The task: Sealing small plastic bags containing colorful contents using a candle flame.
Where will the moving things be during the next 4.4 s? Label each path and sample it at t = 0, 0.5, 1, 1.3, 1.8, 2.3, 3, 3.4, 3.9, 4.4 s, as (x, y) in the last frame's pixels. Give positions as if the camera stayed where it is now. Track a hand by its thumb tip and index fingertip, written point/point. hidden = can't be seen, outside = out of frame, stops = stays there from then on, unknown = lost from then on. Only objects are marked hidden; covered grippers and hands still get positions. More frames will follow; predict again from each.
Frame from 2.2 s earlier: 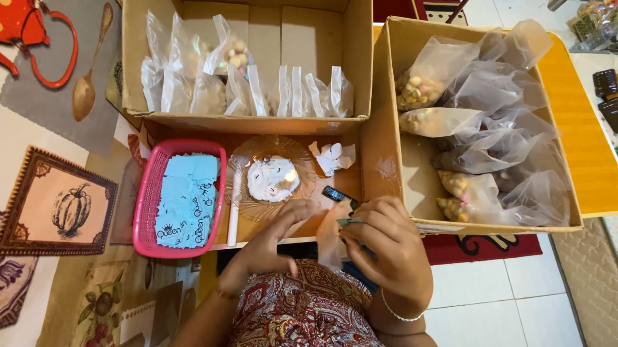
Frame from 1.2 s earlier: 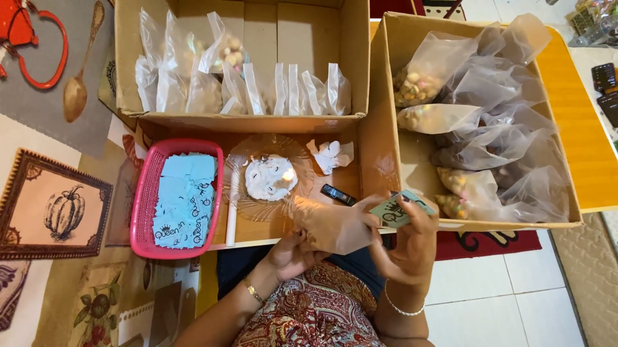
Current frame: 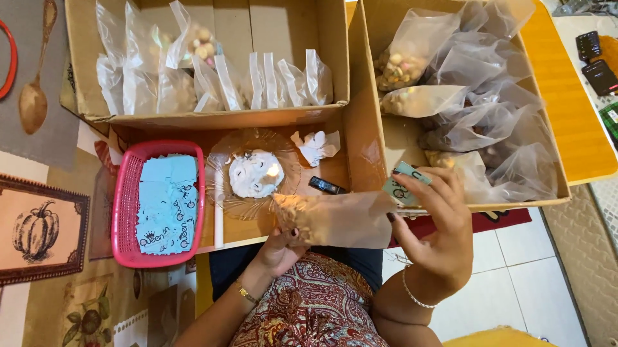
clear plastic bag of nuts: (333, 220) (338, 224) (331, 217) (327, 216) (325, 217) (327, 230) (319, 226) (320, 231) (316, 227) (311, 224)
blue Queen paper label: (406, 184) (413, 170) (421, 187) (388, 205) (351, 210) (327, 229) (313, 222) (305, 230) (305, 234) (300, 232)
left hand: (298, 229)/(303, 209) (304, 236)/(307, 210) (299, 233)/(300, 212) (295, 233)/(294, 214) (292, 236)/(291, 213) (286, 227)/(298, 213) (301, 242)/(294, 217) (289, 234)/(292, 218) (280, 226)/(289, 211) (293, 233)/(278, 210)
right hand: (393, 205)/(397, 176) (411, 179)/(408, 166) (415, 187)/(433, 174) (392, 202)/(395, 198) (385, 240)/(360, 205) (338, 261)/(338, 237) (333, 241)/(319, 220) (337, 250)/(318, 225) (326, 258)/(312, 239) (327, 254)/(314, 235)

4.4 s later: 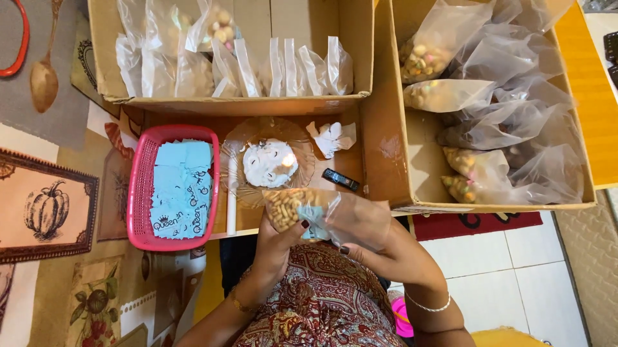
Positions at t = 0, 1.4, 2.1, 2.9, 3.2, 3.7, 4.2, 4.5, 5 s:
clear plastic bag of nuts: (324, 216) (309, 219) (296, 229) (288, 221) (288, 226) (287, 216) (289, 204) (289, 200) (275, 202)
blue Queen paper label: (313, 223) hidden hidden (288, 250) (292, 249) (294, 244) (297, 231) (291, 230) (273, 230)
left hand: (305, 224)/(290, 200) (273, 228)/(260, 209) (283, 229)/(277, 223) (270, 216)/(266, 197) (261, 218)/(257, 208) (257, 196)/(256, 200) (255, 182)/(259, 183) (265, 180)/(267, 174) (252, 175)/(263, 178)
right hand: (341, 247)/(328, 227) (321, 240)/(313, 242) (312, 229)/(316, 226) (309, 228)/(310, 187) (307, 204)/(309, 201) (311, 182)/(307, 183) (314, 170)/(311, 171) (316, 168)/(313, 170) (303, 175)/(305, 174)

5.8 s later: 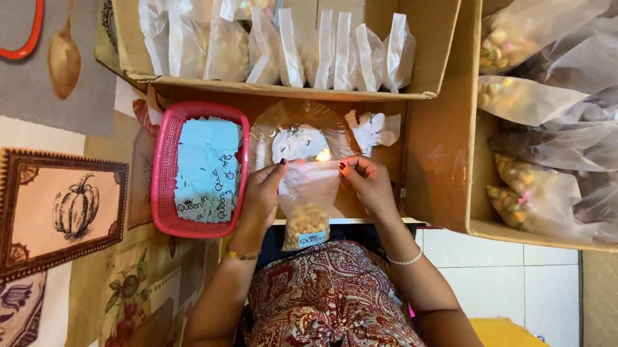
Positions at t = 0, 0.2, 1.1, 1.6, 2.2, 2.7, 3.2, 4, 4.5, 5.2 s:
clear plastic bag of nuts: (307, 204) (312, 204) (302, 205) (300, 205) (303, 205) (319, 216) (318, 215) (322, 222) (322, 221) (320, 215)
left hand: (287, 157)/(297, 161) (289, 159)/(299, 165) (268, 170)/(282, 164) (262, 174)/(278, 168) (269, 175)/(283, 168) (314, 198)/(312, 194) (309, 197)/(306, 201) (313, 204)/(311, 206) (313, 204)/(313, 205) (298, 205)/(298, 201)
right hand: (340, 169)/(337, 169) (345, 167)/(342, 167) (328, 162)/(327, 164) (324, 168)/(326, 169) (328, 176)/(329, 175) (334, 194)/(339, 183) (330, 206)/(363, 179) (324, 203)/(325, 201) (329, 203)/(337, 183) (351, 187)/(361, 168)

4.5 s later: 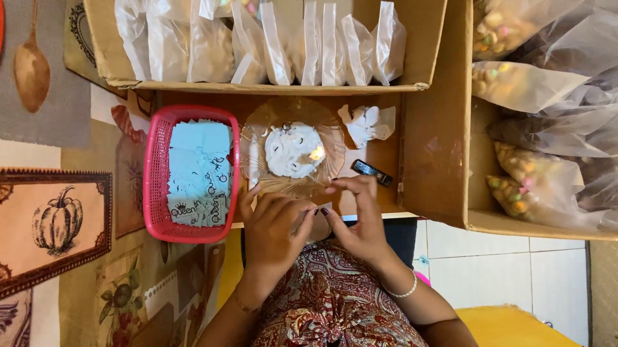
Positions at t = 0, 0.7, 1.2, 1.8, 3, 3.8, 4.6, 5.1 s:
clear plastic bag of nuts: (320, 225) (319, 218) (303, 211) (302, 206) (305, 203) (314, 203) (311, 205) (313, 209)
left hand: (310, 207)/(310, 209) (295, 208)/(295, 204) (266, 184)/(272, 186) (268, 169)/(271, 175) (273, 162)/(273, 169) (287, 160)/(289, 168) (281, 169)/(282, 174) (285, 184)/(287, 186)
right hand: (327, 205)/(334, 184) (349, 187)/(358, 167) (324, 171)/(336, 148) (325, 163)/(338, 141) (329, 162)/(342, 140) (345, 165)/(360, 143) (339, 168)/(353, 146) (337, 180)/(344, 164)

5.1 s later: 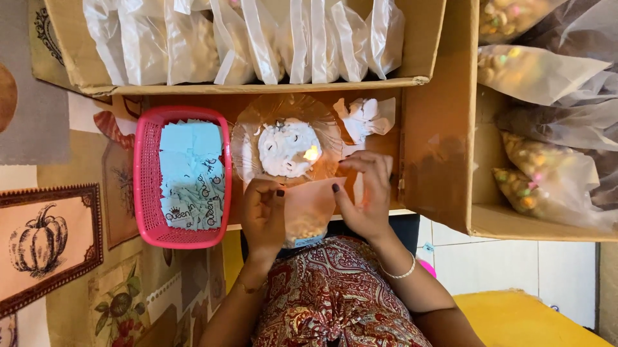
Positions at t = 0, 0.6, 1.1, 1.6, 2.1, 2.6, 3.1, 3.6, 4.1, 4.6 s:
clear plastic bag of nuts: (308, 212) (308, 216) (305, 218) (310, 213) (304, 212) (306, 209) (306, 205) (311, 205) (315, 205) (320, 206)
left hand: (278, 187)/(280, 189) (280, 196)/(284, 200) (282, 198)/(286, 201) (278, 194)/(283, 198) (273, 182)/(275, 181) (275, 181)/(274, 182) (280, 168)/(280, 170) (286, 165)/(285, 168) (293, 167)/(294, 168) (306, 170)/(306, 172)
right hand: (332, 181)/(340, 164) (333, 188)/(330, 187) (317, 194)/(314, 190) (358, 181)/(358, 177) (324, 179)/(325, 181) (331, 172)/(332, 175) (334, 166)/(335, 168) (340, 167)/(340, 166) (348, 170)/(347, 167) (355, 176)/(354, 173)

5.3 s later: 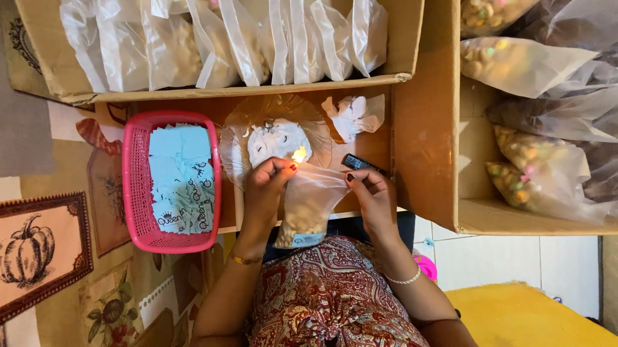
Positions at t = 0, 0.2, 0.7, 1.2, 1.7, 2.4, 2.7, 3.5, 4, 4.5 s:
clear plastic bag of nuts: (310, 204) (310, 204) (306, 205) (299, 213) (298, 219) (298, 224) (297, 223) (303, 219) (289, 219) (282, 224)
blue Queen paper label: (308, 239) (308, 239) (306, 239) (300, 240) (295, 245) (296, 247) (300, 245) (307, 244) (294, 244) (287, 248)
left hand: (296, 166)/(295, 170) (293, 168)/(293, 170) (284, 171)/(285, 169) (265, 184)/(265, 182) (280, 194)/(267, 185) (283, 197)/(275, 183) (269, 205)/(263, 184) (273, 209)/(271, 207) (254, 210)/(250, 209) (250, 217)/(247, 211)
right hand: (348, 177)/(346, 174) (348, 178)/(346, 174) (338, 173)/(336, 172) (331, 182)/(330, 181) (327, 192)/(325, 192) (324, 199)/(323, 199) (326, 198)/(324, 198) (330, 189)/(327, 187) (324, 193)/(328, 197) (311, 205)/(312, 199)

